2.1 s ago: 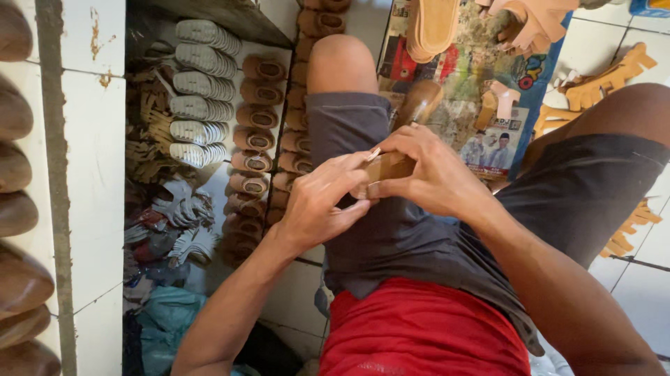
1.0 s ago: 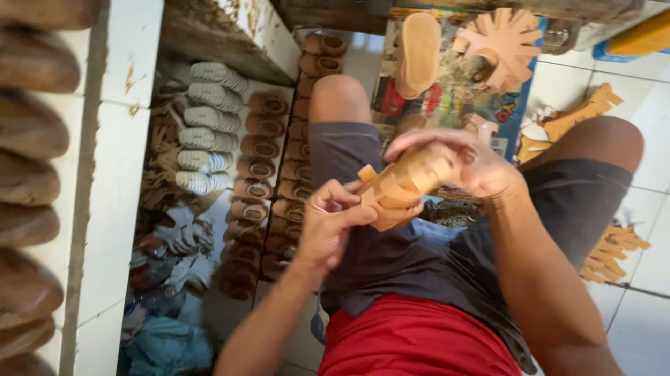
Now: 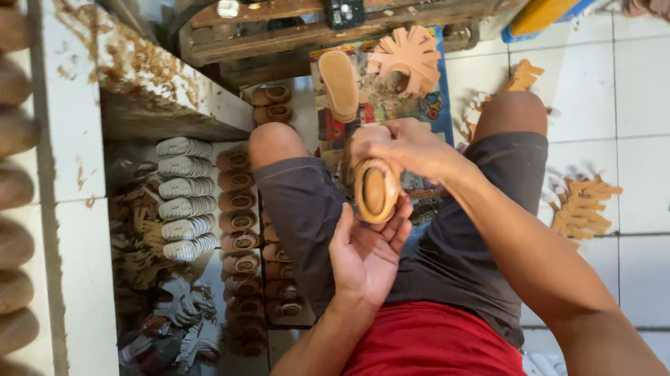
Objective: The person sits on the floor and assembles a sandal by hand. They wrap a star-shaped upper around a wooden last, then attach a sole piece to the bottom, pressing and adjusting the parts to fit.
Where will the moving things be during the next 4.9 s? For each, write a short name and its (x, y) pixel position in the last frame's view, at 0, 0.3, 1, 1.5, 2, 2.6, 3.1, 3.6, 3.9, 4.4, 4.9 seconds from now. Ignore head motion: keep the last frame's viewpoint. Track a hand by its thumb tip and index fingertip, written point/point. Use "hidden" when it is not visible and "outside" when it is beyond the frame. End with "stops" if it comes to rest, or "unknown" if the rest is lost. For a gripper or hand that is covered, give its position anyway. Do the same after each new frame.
tan sandal on a last: (374, 180) (368, 191) (313, 195) (305, 201) (304, 208) (324, 210) (312, 155) (406, 124) (397, 129) (368, 162) (358, 168)
left hand: (344, 206)/(385, 195) (347, 209)/(384, 201) (309, 225)/(290, 221) (299, 228)/(286, 218) (300, 230)/(288, 220) (307, 232)/(293, 229) (326, 190)/(273, 195) (383, 175)/(352, 126) (386, 172)/(369, 121) (332, 136)/(339, 111) (330, 145)/(352, 140)
right hand: (359, 149)/(362, 147) (358, 179)/(380, 150) (338, 199)/(319, 166) (291, 187)/(284, 182) (317, 205)/(294, 196) (306, 204)/(290, 186) (373, 138)/(362, 102) (421, 155)/(415, 111) (392, 180)/(409, 122) (394, 202)/(419, 133) (395, 194)/(399, 161)

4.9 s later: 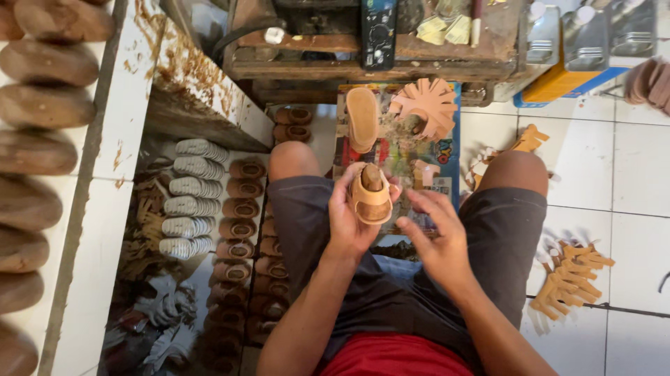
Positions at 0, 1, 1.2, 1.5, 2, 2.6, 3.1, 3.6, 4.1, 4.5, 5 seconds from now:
tan sandal on a last: (371, 194) (425, 173) (426, 179) (427, 183) (414, 193) (398, 250) (399, 275) (406, 281) (367, 290) (257, 263) (237, 345)
left hand: (349, 169)/(370, 168) (418, 208)/(409, 152) (425, 212)/(415, 160) (428, 213)/(416, 160) (405, 202)/(412, 170) (383, 238)/(397, 221) (397, 258)/(407, 256) (410, 264)/(414, 262) (346, 261)/(376, 245) (248, 266)/(241, 238) (246, 342)/(245, 335)
right hand: (402, 224)/(411, 195) (437, 212)/(432, 167) (442, 206)/(428, 173) (438, 209)/(428, 181) (430, 216)/(435, 176) (421, 250)/(414, 218) (411, 266)/(399, 241) (419, 267)/(411, 257) (438, 241)/(421, 217) (391, 225)/(383, 217) (370, 240)/(369, 229)

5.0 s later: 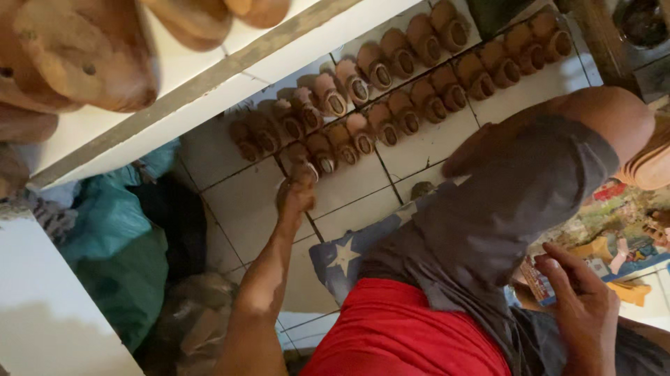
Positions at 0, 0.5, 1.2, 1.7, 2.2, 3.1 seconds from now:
bare wooden shoe last: (571, 205) (571, 205) (571, 205) (571, 205) (570, 210) (637, 251)
tan oval sole piece: (655, 162) (655, 162) (655, 162) outside outside (664, 210)
left hand: (311, 177)/(310, 166) (304, 161)/(298, 161) outside outside outside (669, 301)/outside
right hand: (552, 265)/(552, 250) (521, 260)/(527, 245) (554, 224)/(600, 201) (568, 221)/(594, 204) (576, 220)/(608, 209) (603, 285)/outside

